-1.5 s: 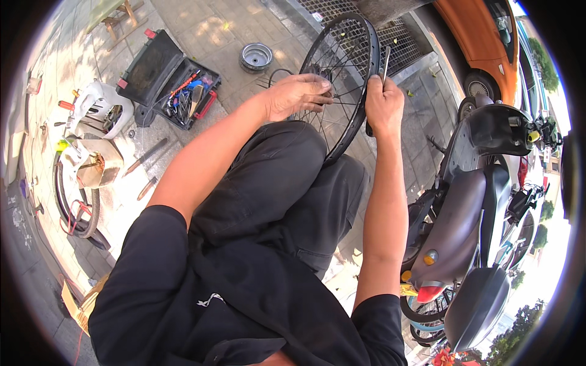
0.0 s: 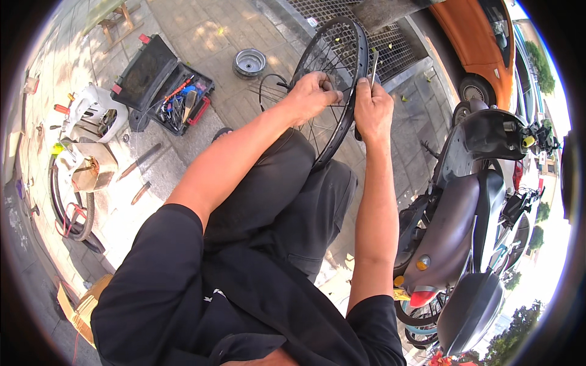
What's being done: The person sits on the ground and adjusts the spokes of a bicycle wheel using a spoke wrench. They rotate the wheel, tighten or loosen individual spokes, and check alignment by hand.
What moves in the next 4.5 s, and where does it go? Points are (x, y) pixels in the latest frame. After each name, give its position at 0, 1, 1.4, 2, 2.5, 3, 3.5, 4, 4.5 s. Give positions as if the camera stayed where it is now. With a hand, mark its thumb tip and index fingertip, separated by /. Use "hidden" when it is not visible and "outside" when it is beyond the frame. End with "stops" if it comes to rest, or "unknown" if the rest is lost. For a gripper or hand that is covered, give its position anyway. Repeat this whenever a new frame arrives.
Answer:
black spoked bicycle wheel with hub motor: (330, 90) (318, 86) (312, 84) (314, 86) (317, 84) (314, 83) (324, 98) (330, 113) (337, 116)
green-handled flathead screwdriver: (368, 93) (352, 129) (351, 124) (354, 128) (356, 111) (364, 117) (377, 118) (390, 120) (403, 122)
left hand: (342, 97)/(338, 87) (333, 99)/(323, 103) (317, 99)/(305, 105) (326, 118)/(326, 126) (332, 106)/(337, 114) (329, 97)/(332, 106) (348, 99)/(354, 108) (356, 112)/(360, 120) (367, 122)/(370, 126)
right hand: (365, 80)/(359, 91) (336, 126)/(337, 127) (335, 124)/(334, 125) (337, 123)/(337, 131) (350, 94)/(342, 98) (360, 97)/(354, 102) (377, 92)/(367, 98) (386, 101)/(375, 106) (396, 104)/(384, 107)

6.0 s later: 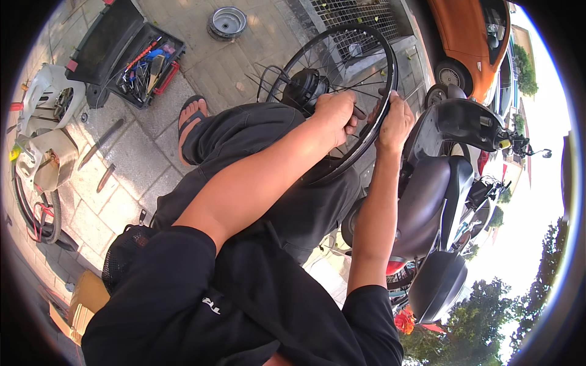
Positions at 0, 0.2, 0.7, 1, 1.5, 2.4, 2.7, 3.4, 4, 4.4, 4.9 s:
black spoked bicycle wheel with hub motor: (330, 97) (335, 96) (343, 91) (343, 94) (339, 96) (347, 100) (345, 98) (344, 98) (340, 93) stops
green-handled flathead screwdriver: hidden (398, 97) (384, 98) (384, 102) (385, 105) (448, 279) (448, 281) (407, 137) (392, 119) (387, 116) (390, 113)
left hand: (355, 99)/(355, 107) (347, 103)/(345, 109) (345, 112)/(349, 104) (342, 115)/(343, 105) (347, 107)/(341, 104) (352, 115)/(350, 105) (348, 110)/(348, 100) stops
right hand: (397, 94)/(382, 93) (393, 88)/(380, 94) (387, 80)/(374, 96) (387, 85)/(373, 95) (388, 87)/(374, 100) (418, 328)/(410, 317) (427, 341)/(422, 331) (383, 131)/(387, 122) (378, 124)/(379, 115) (376, 122)/(378, 116) (377, 119)/(378, 116)

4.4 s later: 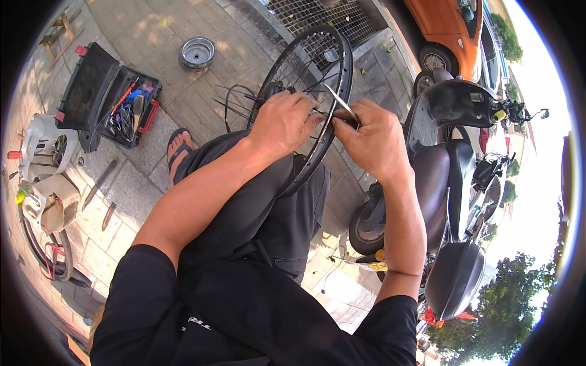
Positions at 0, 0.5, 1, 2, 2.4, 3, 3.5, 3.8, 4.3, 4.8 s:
black spoked bicycle wheel with hub motor: (302, 102) (301, 102) (302, 105) (303, 102) (301, 102) (302, 99) (290, 105) stops
green-handled flathead screwdriver: (353, 115) (356, 111) (341, 121) (392, 150) (398, 134) (393, 124) (389, 120) (393, 116) stops
right hand: (342, 124)/(344, 118) (342, 121)/(346, 117) (343, 125)/(350, 127) (402, 182)/(408, 153) (418, 148)/(435, 132) (408, 138)/(422, 117) (420, 128)/(434, 108) (424, 124)/(435, 103) (425, 120)/(437, 102) (426, 118)/(439, 103)

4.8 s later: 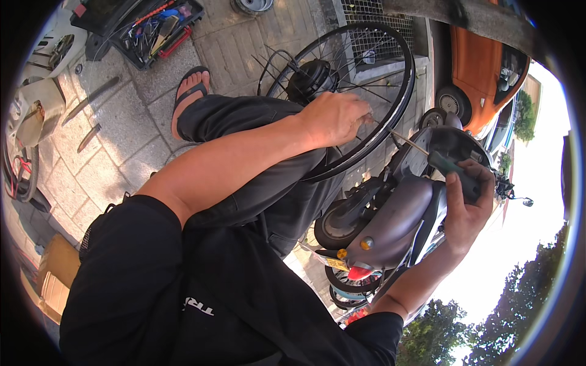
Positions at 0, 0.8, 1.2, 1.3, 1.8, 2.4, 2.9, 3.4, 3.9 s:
right hand: (454, 175)/(468, 169) (451, 179)/(466, 172) (453, 177)/(467, 169) (454, 177)/(467, 169) (458, 178)/(471, 166) (457, 178)/(473, 164) (460, 180)/(476, 161) (462, 184)/(479, 165) (447, 183)/(472, 166)

